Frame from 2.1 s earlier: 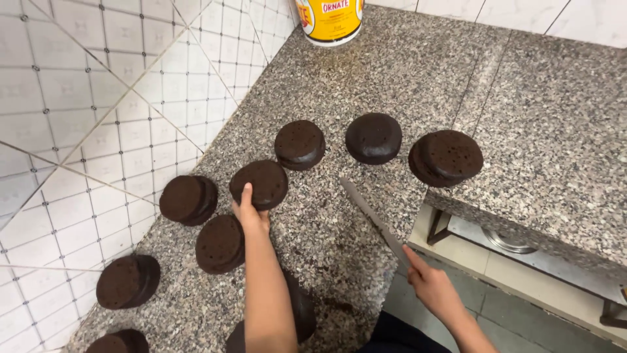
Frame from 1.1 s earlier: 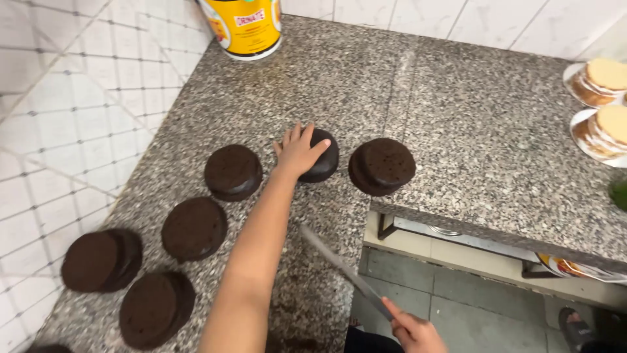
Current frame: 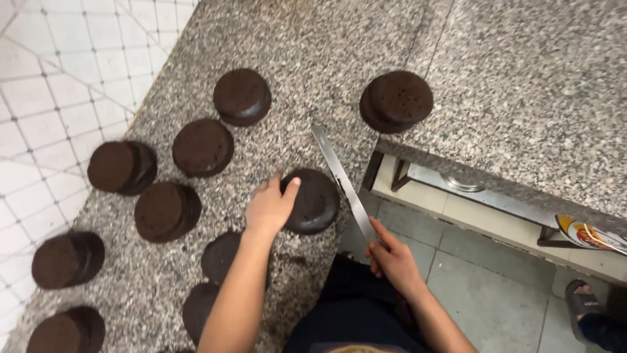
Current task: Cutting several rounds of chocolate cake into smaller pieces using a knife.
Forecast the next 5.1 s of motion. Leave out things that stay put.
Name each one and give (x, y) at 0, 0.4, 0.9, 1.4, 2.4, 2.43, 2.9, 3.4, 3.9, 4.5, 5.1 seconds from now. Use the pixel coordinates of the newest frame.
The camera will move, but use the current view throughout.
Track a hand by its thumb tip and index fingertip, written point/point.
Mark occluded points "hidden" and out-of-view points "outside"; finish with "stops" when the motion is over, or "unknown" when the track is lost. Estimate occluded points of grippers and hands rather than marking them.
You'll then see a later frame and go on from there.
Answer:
long serrated knife with wooden handle: (360, 214) (357, 223) (355, 224) (350, 225) (355, 216) (357, 222) (351, 229) (359, 252) (356, 224) (341, 229) (342, 240)
round chocolate cake: (310, 201) (309, 204) (309, 203) (305, 203) (311, 192) (310, 192) (309, 191) (309, 189) (315, 179) stops
left hand: (297, 182)/(278, 168) (318, 244)/(317, 192) (321, 238)/(316, 192) (325, 234)/(313, 189) (322, 229)/(298, 176) (322, 229)/(297, 176) (326, 224)/(295, 177) (331, 217)/(290, 181) (327, 212)/(290, 172) stops
right hand: (371, 244)/(371, 219) (360, 236)/(359, 212) (361, 241)/(359, 214) (356, 242)/(353, 214) (360, 231)/(357, 204) (362, 237)/(360, 209) (357, 243)/(353, 216) (372, 274)/(367, 246) (361, 240)/(359, 211) (347, 243)/(343, 214) (350, 255)/(344, 228)

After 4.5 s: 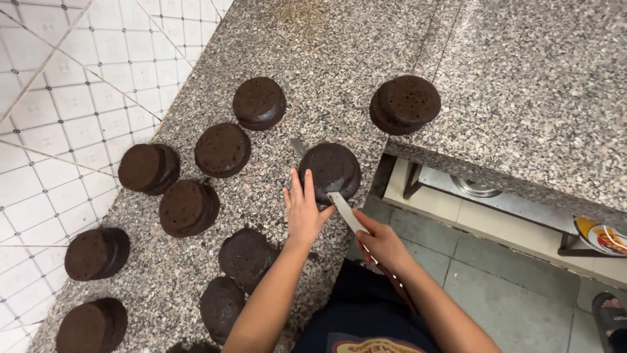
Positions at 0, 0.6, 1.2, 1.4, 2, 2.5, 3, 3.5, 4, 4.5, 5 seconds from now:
long serrated knife with wooden handle: (354, 224) (355, 235) (373, 253) (388, 224) (403, 227) (391, 224) (392, 229) (380, 232) (372, 225) (379, 237) (378, 246)
round chocolate cake: (329, 174) (329, 178) (329, 177) (329, 178) (327, 178) (327, 178) (330, 177) (318, 197) stops
thin dark chocolate cake crust slice: hidden hidden hidden hidden (268, 226) (245, 264) (244, 255) stops
left hand: (337, 208)/(306, 170) (340, 211)/(305, 173) (288, 203)/(265, 177) (342, 180)/(316, 142) (260, 230)/(263, 225) (267, 273)/(238, 249) (351, 156)/(339, 132) (311, 179)/(296, 164) (323, 239)/(321, 193) (326, 236)/(322, 191) (328, 229)/(320, 189)
right hand: (360, 237)/(355, 210) (363, 249)/(356, 224) (389, 285)/(379, 255) (400, 257)/(396, 227) (412, 254)/(410, 227) (401, 249)/(398, 223) (397, 247)/(397, 222) (383, 243)/(381, 220) (374, 234)/(372, 213) (386, 249)/(380, 224) (385, 261)/(380, 235)

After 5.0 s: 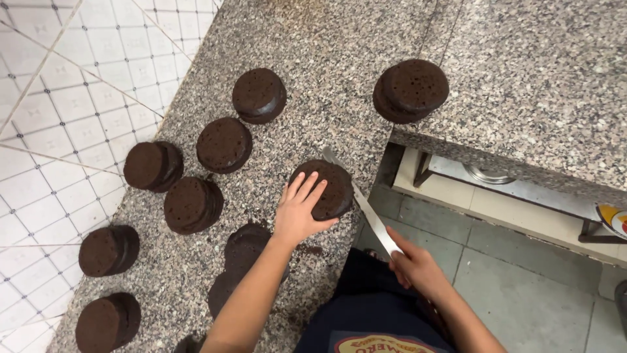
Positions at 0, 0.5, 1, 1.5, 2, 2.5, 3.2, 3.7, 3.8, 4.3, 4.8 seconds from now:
long serrated knife with wooden handle: (386, 239) (375, 207) (377, 225) (382, 245) (371, 204) (364, 216) (375, 208) (392, 245) (388, 240) (383, 251) (381, 209)
round chocolate cake: (321, 190) (316, 186) (313, 185) (315, 187) (312, 178) (310, 178) (313, 174) (315, 173) (314, 173) (315, 172) (321, 165)
left hand: (335, 223)/(324, 183) (333, 220)/(318, 178) (331, 215)/(322, 178) (344, 212)/(318, 178) (327, 211)/(314, 168) (328, 208)/(313, 170) (342, 218)/(317, 178) (328, 204)/(302, 159) (328, 204)/(301, 159) (329, 205)/(301, 160) (334, 200)/(303, 166)
right hand: (393, 254)/(388, 228) (380, 218)/(373, 195) (385, 235)/(377, 211) (392, 260)/(385, 234) (381, 219)/(372, 194) (373, 227)/(364, 203) (386, 226)/(380, 201) (401, 259)/(393, 233) (396, 254)/(389, 228) (390, 262)/(382, 237) (390, 223)/(382, 198)

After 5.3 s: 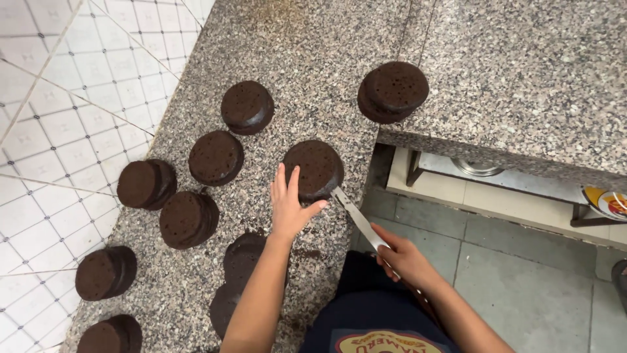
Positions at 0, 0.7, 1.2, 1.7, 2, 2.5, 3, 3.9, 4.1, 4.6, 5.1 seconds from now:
long serrated knife with wooden handle: (372, 236) (330, 251) (356, 248) (377, 232) (389, 219) (371, 211) (363, 211) (361, 207) stops
round chocolate cake: (313, 171) (314, 167) (313, 170) (313, 170) (311, 180) (312, 190) stops
round chocolate cake layer: hidden (316, 164) (315, 164) (308, 90) stops
left hand: (328, 205)/(296, 166) (301, 163)/(276, 145) (305, 161)/(308, 148) (284, 117)/(281, 115) (314, 151)/(307, 145) (327, 215)/(311, 178) (327, 230)/(315, 186) (325, 224)/(314, 185) stops
right hand: (381, 249)/(373, 224) (352, 264)/(334, 243) (372, 262)/(358, 238) (394, 260)/(383, 233) (397, 237)/(396, 212) (377, 224)/(374, 201) (367, 221)/(364, 198) (363, 216)/(362, 194) stops

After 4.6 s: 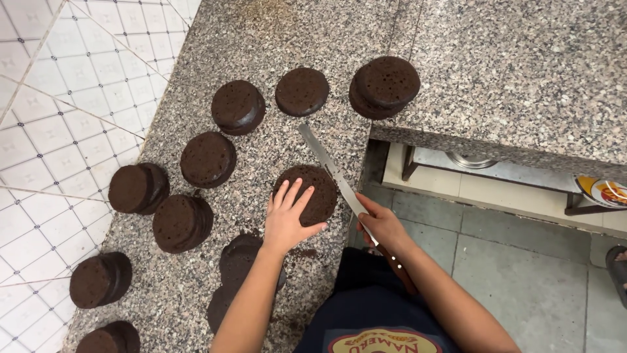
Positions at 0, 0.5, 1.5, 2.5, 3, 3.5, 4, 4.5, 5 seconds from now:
long serrated knife with wooden handle: (357, 207) (357, 207) (367, 234) (372, 234) (370, 246) (354, 205) (369, 233) (365, 244) (365, 208)
left hand: (324, 226)/(311, 188) (325, 226)/(312, 188) (326, 221)/(309, 188) (320, 221)/(305, 185) (327, 215)/(303, 183) (319, 220)/(295, 185) (316, 218)/(299, 182) (319, 215)/(296, 182) (332, 233)/(309, 195)
right hand: (360, 217)/(357, 193) (361, 216)/(358, 192) (378, 250)/(370, 226) (383, 248)/(374, 223) (381, 260)/(372, 235) (363, 217)/(353, 193) (378, 245)/(369, 222) (374, 254)/(364, 229) (375, 221)/(367, 199)

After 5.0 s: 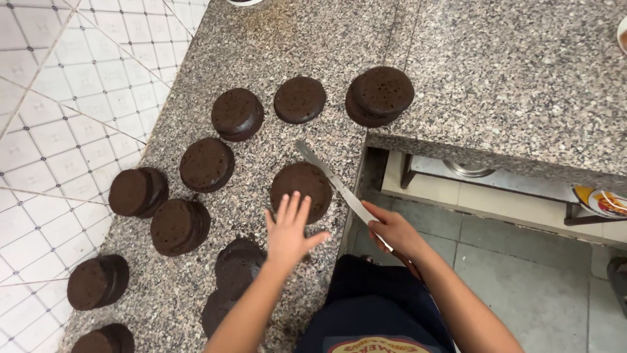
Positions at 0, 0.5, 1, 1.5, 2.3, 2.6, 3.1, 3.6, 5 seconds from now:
long serrated knife with wooden handle: (362, 212) (379, 246) (359, 236) (365, 220) (351, 234) (338, 240) (367, 227) (354, 172) (367, 247)
round chocolate cake layer: (300, 100) (300, 100) (300, 100) (300, 100) (300, 100) (300, 100) (300, 100) (294, 96) (303, 178)
left hand: (329, 236)/(306, 197) (316, 225)/(301, 187) (317, 219)/(295, 184) (345, 228)/(314, 195) (315, 212)/(288, 182) (309, 209)/(286, 182) (265, 195)/(249, 184) (282, 210)/(267, 196) (298, 176)/(276, 163)
right hand: (371, 224)/(364, 202) (387, 258)/(378, 234) (366, 245)/(357, 222) (373, 234)/(367, 210) (358, 246)/(353, 222) (347, 247)/(337, 225) (378, 249)/(372, 225) (360, 180)/(356, 161) (375, 258)/(368, 237)

